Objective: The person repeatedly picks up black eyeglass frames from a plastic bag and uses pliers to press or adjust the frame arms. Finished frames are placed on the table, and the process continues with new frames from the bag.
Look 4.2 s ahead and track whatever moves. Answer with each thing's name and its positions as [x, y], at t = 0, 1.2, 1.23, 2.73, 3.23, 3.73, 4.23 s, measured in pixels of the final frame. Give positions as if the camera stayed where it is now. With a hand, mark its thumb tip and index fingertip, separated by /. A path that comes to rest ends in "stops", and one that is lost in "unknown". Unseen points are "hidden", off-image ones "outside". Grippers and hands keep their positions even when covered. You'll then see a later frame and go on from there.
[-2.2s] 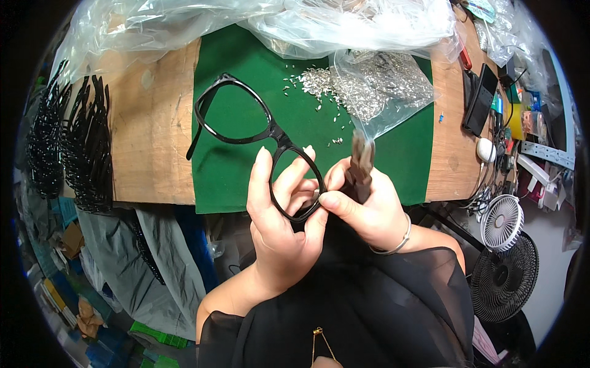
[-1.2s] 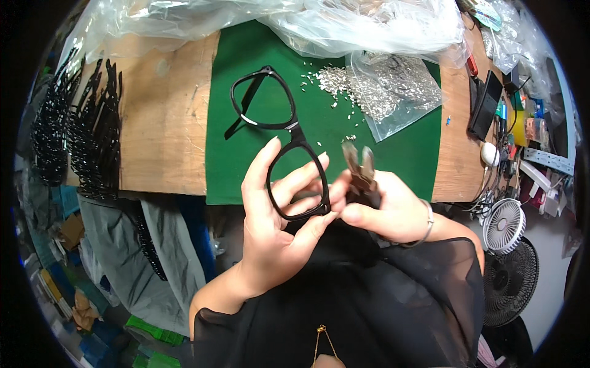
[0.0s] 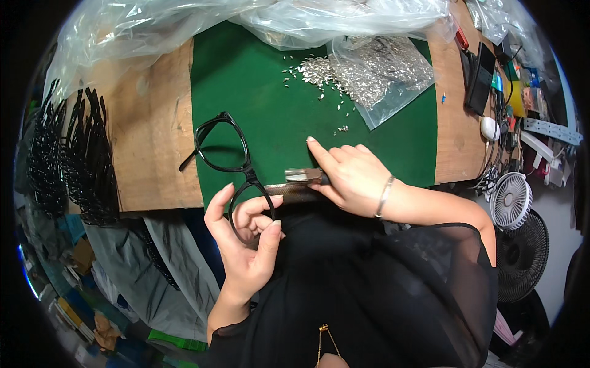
metal pliers with dark handles: [313, 176] [342, 142] [342, 141] [352, 165] [352, 178] [347, 151] [349, 129]
black eyeglass frame: [251, 176] [311, 178] [312, 178] [189, 154] [192, 173] stops
black eyeglass frame: hidden hidden hidden hidden outside outside [300, 156]
left hand: [278, 226]/[229, 182] [327, 210]/[312, 173] [327, 213]/[312, 174] [200, 165]/[198, 144] outside outside [329, 230]/[248, 155]
right hand: [320, 186]/[315, 141] [317, 165]/[320, 163] [317, 168]/[320, 165] [342, 175]/[347, 160] [345, 174]/[345, 167] [358, 162]/[350, 140] [356, 143]/[357, 129]

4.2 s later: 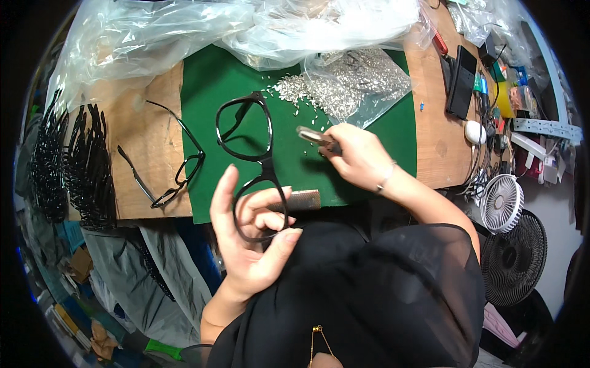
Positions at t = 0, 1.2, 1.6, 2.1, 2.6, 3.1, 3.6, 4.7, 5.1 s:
metal pliers with dark handles: [324, 142] [338, 175] [330, 226] [319, 214] [300, 146] [322, 171] [323, 160] [319, 218] [346, 172]
black eyeglass frame: [267, 168] [283, 148] [269, 159] [280, 153] [266, 198] [284, 191] [289, 193] [294, 235] [241, 198]
left hand: [297, 234]/[224, 169] [326, 217]/[263, 155] [311, 238]/[243, 162] [303, 228]/[250, 158] [288, 244]/[247, 187] [306, 221]/[288, 188] [311, 230]/[293, 192] [296, 253]/[300, 228] [253, 213]/[249, 190]
right hand: [331, 155]/[331, 142] [317, 208]/[317, 205] [327, 247]/[329, 231] [326, 235]/[338, 214] [311, 154]/[314, 144] [297, 186]/[302, 181] [295, 185]/[300, 184] [322, 218]/[323, 201] [332, 193]/[336, 172]

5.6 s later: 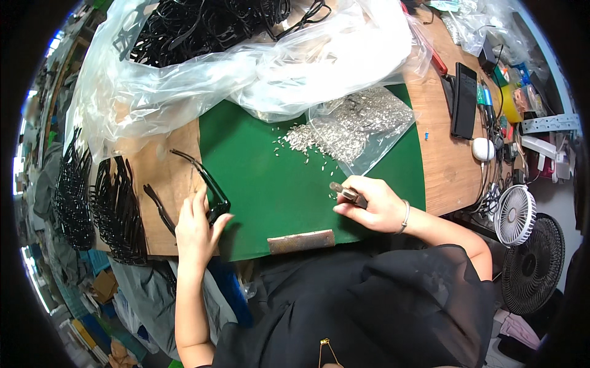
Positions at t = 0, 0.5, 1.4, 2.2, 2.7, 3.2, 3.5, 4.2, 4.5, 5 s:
metal pliers with dark handles: [350, 195] [368, 209] [343, 187] [348, 184] [335, 191] [369, 224] [353, 219] [337, 259] [334, 254] [349, 211]
black eyeglass frame: hidden hidden [315, 95] [266, 234] [283, 214] [302, 198] [309, 197] [292, 210] [293, 205] [291, 228]
left hand: [229, 208]/[210, 181] [324, 63]/[314, 61] [290, 103]/[287, 109] [288, 294]/[254, 249] [315, 267]/[253, 218] [338, 248]/[291, 214] [339, 251]/[292, 209] [319, 272]/[268, 219] [318, 265]/[272, 213] [317, 279]/[277, 229]
right hand: [339, 212]/[344, 200] [346, 214]/[349, 206] [332, 199]/[338, 192] [348, 194]/[349, 187] [345, 200]/[347, 190] [341, 241]/[346, 233] [335, 246]/[339, 242] [339, 276]/[349, 257] [338, 266]/[352, 251] [352, 219]/[353, 210]

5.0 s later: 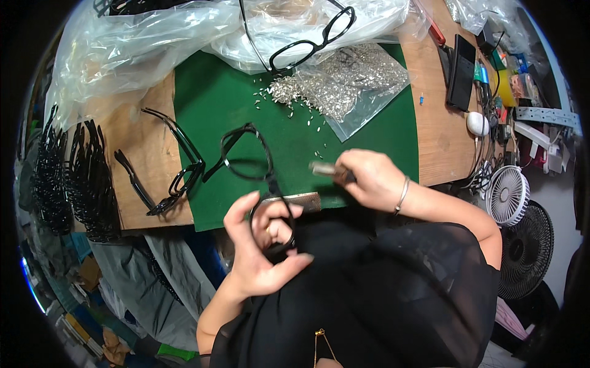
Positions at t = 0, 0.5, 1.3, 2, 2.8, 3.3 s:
metal pliers with dark handles: [337, 172] [321, 155] [329, 170] [316, 219] [331, 189] [324, 193]
black eyeglass frame: [273, 186] [275, 199] [296, 200] [273, 243] [236, 211] [176, 185]
left hand: [303, 247]/[256, 186] [288, 228]/[286, 216] [314, 234]/[297, 197] [294, 266]/[286, 233] [247, 228]/[240, 205] [186, 181]/[175, 172]
right hand: [341, 181]/[342, 171] [328, 165]/[329, 155] [298, 192]/[299, 181] [319, 229]/[313, 213] [320, 210]/[325, 191] [317, 210]/[323, 191]

